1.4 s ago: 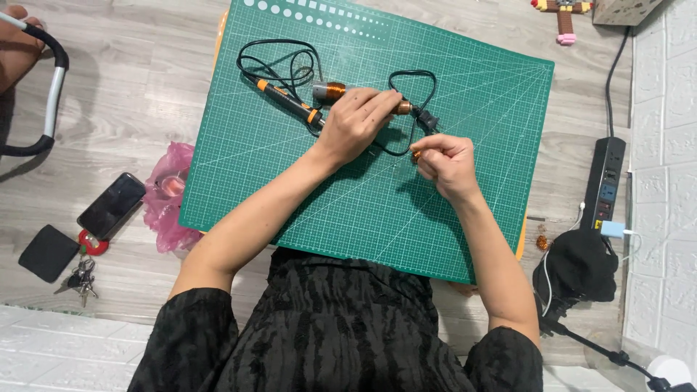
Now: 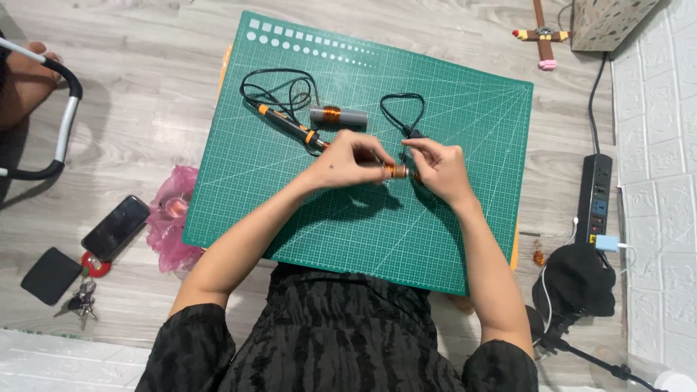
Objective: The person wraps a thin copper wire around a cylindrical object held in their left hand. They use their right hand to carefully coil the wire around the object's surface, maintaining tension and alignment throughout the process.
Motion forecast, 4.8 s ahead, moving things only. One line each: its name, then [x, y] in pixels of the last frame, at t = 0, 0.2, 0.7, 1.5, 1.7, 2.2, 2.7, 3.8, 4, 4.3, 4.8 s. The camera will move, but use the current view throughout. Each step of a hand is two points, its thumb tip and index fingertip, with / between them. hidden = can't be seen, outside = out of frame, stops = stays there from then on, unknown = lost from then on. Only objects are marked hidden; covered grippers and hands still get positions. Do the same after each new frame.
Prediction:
dark cylindrical motor rotor with copper winding: [384, 170] [384, 182] [379, 168] [366, 132] [372, 137] [381, 148] [393, 149] stops
left hand: [388, 176]/[394, 162] [385, 188]/[398, 158] [384, 173]/[389, 164] [379, 134]/[379, 112] [383, 147]/[383, 122] [395, 167]/[396, 131] [393, 152]/[400, 139] [393, 156]/[395, 147] [390, 151]/[399, 150] [399, 162]/[392, 142] [401, 164]/[395, 138]
right hand: [416, 152]/[403, 142] [413, 144]/[408, 144] [406, 158]/[403, 153] [405, 157]/[389, 151] [412, 152]/[396, 143] [411, 152]/[401, 139] [413, 152]/[404, 137] [410, 154]/[405, 142] stops

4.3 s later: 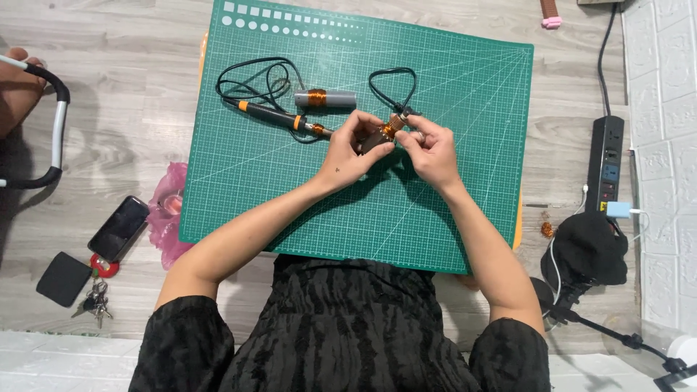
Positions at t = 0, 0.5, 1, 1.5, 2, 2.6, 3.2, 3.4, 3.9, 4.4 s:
left hand: [390, 145]/[383, 124] [393, 147]/[385, 120] [396, 151]/[389, 122] [384, 137]/[388, 123] [383, 135]/[393, 127] [385, 137]/[395, 129] [382, 133]/[394, 128] [389, 143]/[381, 122] [384, 136]/[392, 129] [383, 135]/[391, 126]

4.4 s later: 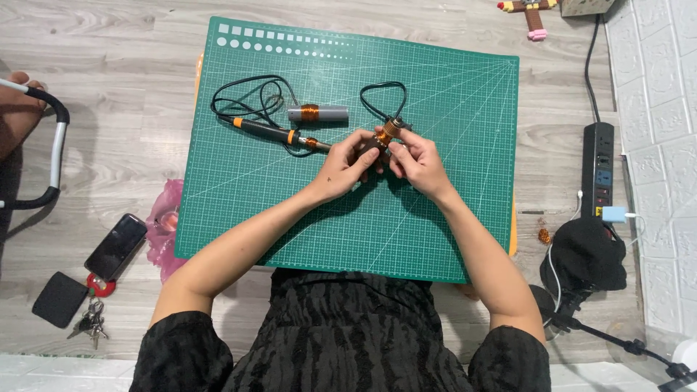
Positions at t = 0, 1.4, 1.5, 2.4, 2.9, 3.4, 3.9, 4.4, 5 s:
left hand: [376, 149]/[384, 140] [382, 156]/[378, 137] [378, 152]/[378, 135] [373, 145]/[377, 131] [375, 144]/[377, 126] [384, 150]/[381, 126] [389, 159]/[382, 128] [364, 136]/[377, 127] [369, 138]/[375, 130]

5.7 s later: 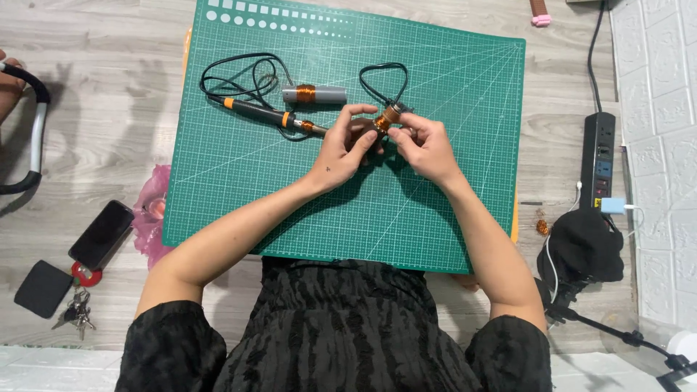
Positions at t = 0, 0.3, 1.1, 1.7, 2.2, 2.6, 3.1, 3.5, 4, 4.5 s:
left hand: [372, 131]/[375, 111] [391, 147]/[383, 116] [386, 141]/[382, 116] [387, 142]/[382, 116] [369, 130]/[379, 113] [365, 126]/[379, 113] [387, 140]/[385, 115] [373, 129]/[382, 120] [367, 124]/[373, 110] [384, 138]/[379, 120]

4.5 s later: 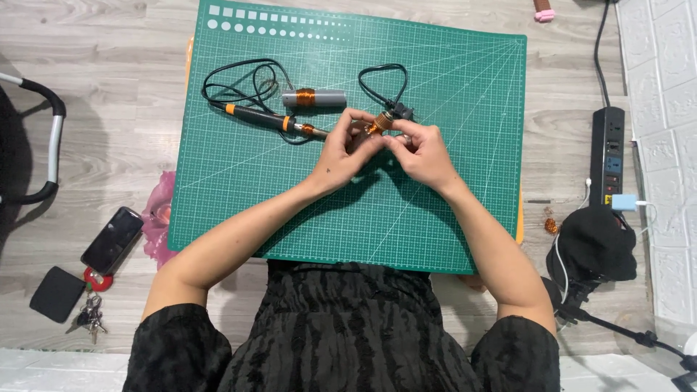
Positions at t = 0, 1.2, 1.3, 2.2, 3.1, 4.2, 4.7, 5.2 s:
left hand: [382, 139]/[377, 121] [385, 147]/[377, 116] [382, 142]/[376, 117] [372, 129]/[373, 112] [376, 133]/[377, 112] [377, 138]/[377, 116] [385, 144]/[381, 118] [370, 132]/[377, 118]

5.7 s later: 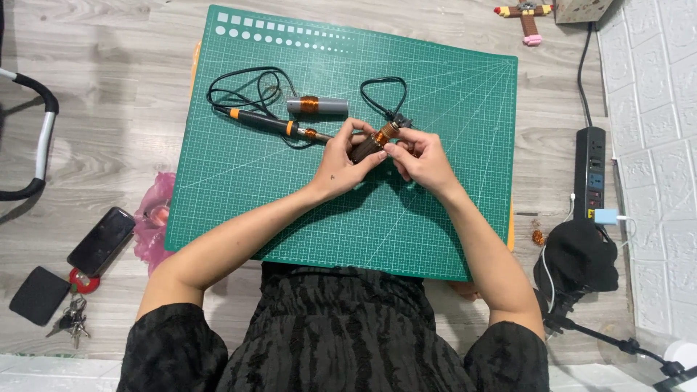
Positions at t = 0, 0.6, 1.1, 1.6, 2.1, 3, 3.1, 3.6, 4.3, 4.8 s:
dark cylindrical motor rotor with copper winding: [376, 142] [370, 133] [363, 134] [384, 168] [384, 171] [365, 133] [363, 133] [358, 131] [390, 180] [385, 164]
left hand: [383, 154]/[372, 133] [374, 136]/[379, 123] [356, 126]/[373, 127] [392, 178]/[399, 158] [387, 179]/[392, 145] [371, 134]/[370, 123] [369, 133]/[368, 123] [370, 132]/[360, 122] [393, 191]/[396, 150] [390, 172]/[387, 154]
right hand: [391, 147]/[381, 131] [388, 145]/[386, 141] [387, 145]/[385, 141] [391, 149]/[393, 146] [386, 149]/[396, 151] [393, 155]/[387, 155] [393, 156]/[386, 155] [399, 158]/[391, 156] [397, 140]/[404, 141] [396, 148]/[407, 150]

